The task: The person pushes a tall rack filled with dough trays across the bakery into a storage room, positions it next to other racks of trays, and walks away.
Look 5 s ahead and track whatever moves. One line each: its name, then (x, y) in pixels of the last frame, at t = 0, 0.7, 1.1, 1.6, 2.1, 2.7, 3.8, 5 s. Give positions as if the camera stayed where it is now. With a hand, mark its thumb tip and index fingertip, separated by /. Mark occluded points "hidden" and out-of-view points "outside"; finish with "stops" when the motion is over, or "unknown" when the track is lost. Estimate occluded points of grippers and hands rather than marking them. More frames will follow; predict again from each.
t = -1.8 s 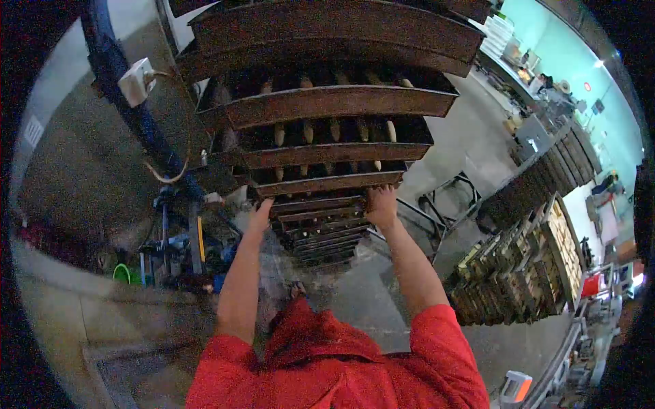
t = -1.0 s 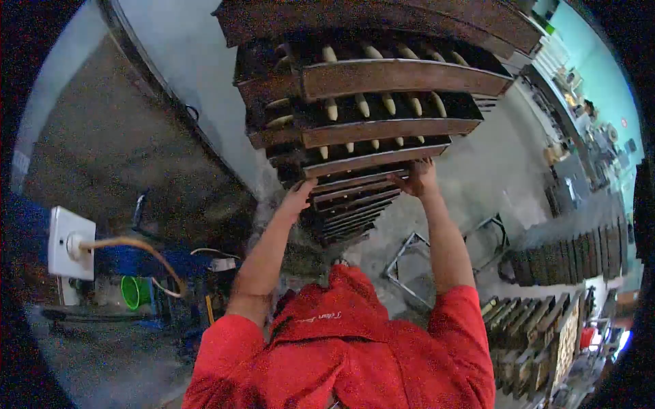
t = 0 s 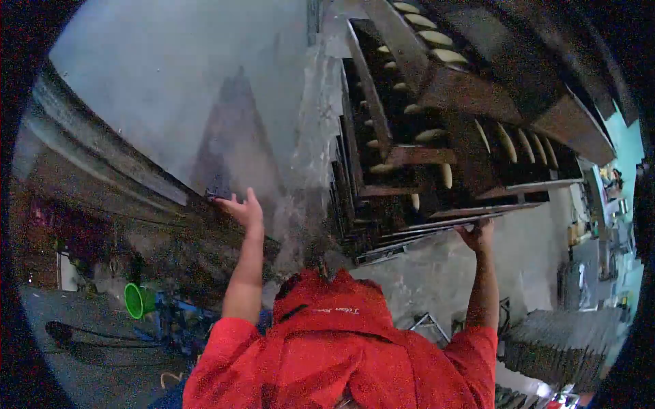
tall wheeled rack of dough trays: (450, 153) (465, 140) (473, 128) (457, 148) (462, 161) (465, 182) (463, 226) (386, 204)
gray metal sliding door: (194, 102) (234, 90) (290, 67) stops
left hand: (248, 189)/(215, 198) (263, 175)/(239, 164) (362, 211)/(360, 200) (370, 219)/(358, 203) (377, 234)/(369, 220) (394, 262)/(380, 253) (440, 323)/(413, 313) (348, 296)/(342, 289)
right hand: (457, 228)/(471, 210) (462, 230)/(478, 219) (464, 234)/(479, 222) (428, 251)/(433, 230) (428, 259)/(432, 239) (444, 273)/(451, 255) (478, 283)/(486, 258) (456, 232)/(452, 211)

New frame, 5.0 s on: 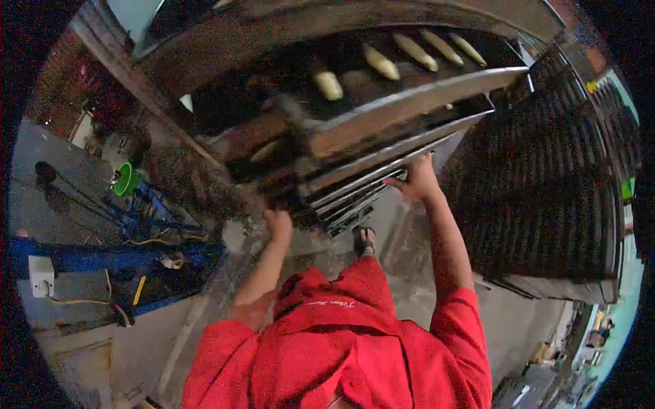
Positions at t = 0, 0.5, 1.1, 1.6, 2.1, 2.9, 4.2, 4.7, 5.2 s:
tall wheeled rack of dough trays: (343, 128) (296, 86) (326, 58) (292, 44) (257, 31) (236, 80) (217, 22) (205, 13) (198, 2)
left hand: (277, 205)/(278, 198) (255, 182)/(261, 177) (316, 141)/(318, 139) (278, 105)/(281, 109) (237, 74)/(242, 72) (211, 107)/(214, 109) (215, 36)/(208, 36) (203, 17)/(201, 19) (192, 13)/(195, 22)
right hand: (388, 180)/(395, 158) (387, 134)/(380, 125) (398, 112)/(394, 105) (360, 69)/(362, 60) (302, 50)/(302, 42) (261, 85)/(261, 72) (239, 20)/(239, 14) (227, 9)/(225, 2) outside

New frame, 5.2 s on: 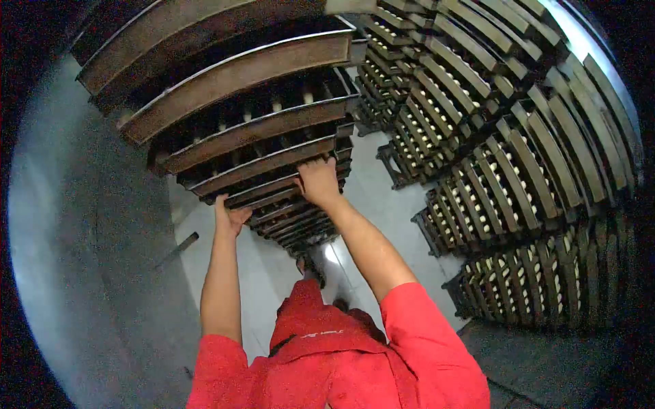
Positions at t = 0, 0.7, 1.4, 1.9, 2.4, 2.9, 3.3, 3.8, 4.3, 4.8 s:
tall wheeled rack of dough trays: (256, 133) (274, 63) (276, 31) (293, 26) (313, 18) (329, 11) (339, 10) (345, 10) stops
left hand: (225, 193)/(238, 195) (240, 92)/(230, 111) (284, 45)/(259, 54) (287, 30)/(271, 37) (286, 24)/(286, 26) (295, 18)/(296, 20) (315, 12)/(316, 16) (327, 5)/(328, 11) (304, 67)/(307, 68) (338, 70)/(342, 69)
right hand: (299, 180)/(305, 173) (290, 87)/(295, 78) (301, 47)/(301, 38) (303, 38)/(303, 28) (300, 29)/(304, 21) (304, 11)/(309, 4) (319, 14)/(324, 7) (313, 115)/(316, 119) (273, 131)/(270, 136) (295, 191)/(293, 195)

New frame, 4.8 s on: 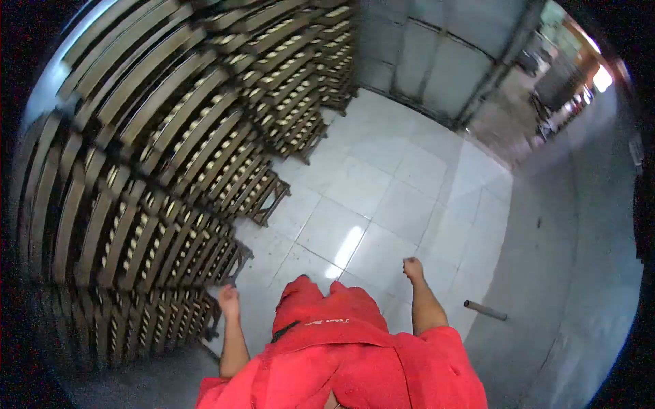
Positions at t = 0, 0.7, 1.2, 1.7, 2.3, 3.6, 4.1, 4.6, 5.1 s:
left hand: (235, 292)/(231, 287) outside (491, 1)/outside outside outside unknown
right hand: (403, 262)/(405, 263) (432, 295)/(428, 299) (461, 203)/(460, 207) (464, 149)/(463, 149) (454, 165)/(452, 169) unknown

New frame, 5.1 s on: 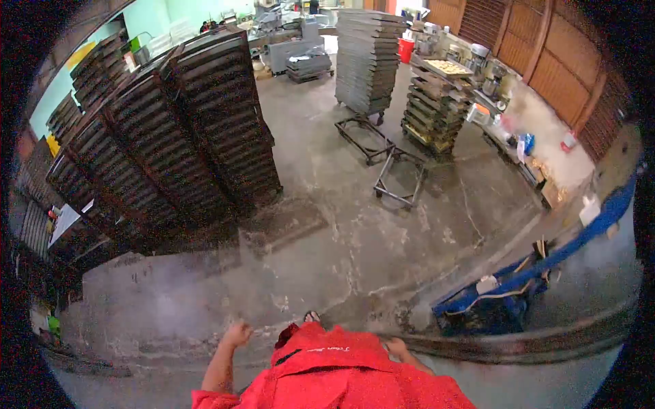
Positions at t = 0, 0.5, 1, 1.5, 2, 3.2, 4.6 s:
gray metal sliding door: (123, 389) (138, 382) (144, 379) (144, 384) (144, 403) (142, 394) hidden
left hand: (252, 333)/(247, 331) (231, 395)/(223, 398) (265, 390)/(258, 393) (275, 386)/(265, 387) (269, 401)/(255, 402) (268, 394)/(260, 399) (298, 273)/(292, 276)
right hand: (382, 344)/(386, 346) (375, 301)/(378, 302) (364, 270)/(368, 273) (383, 279)/(388, 279) (362, 274)/(367, 277) (357, 153)/(337, 150) (512, 115)/(517, 118)

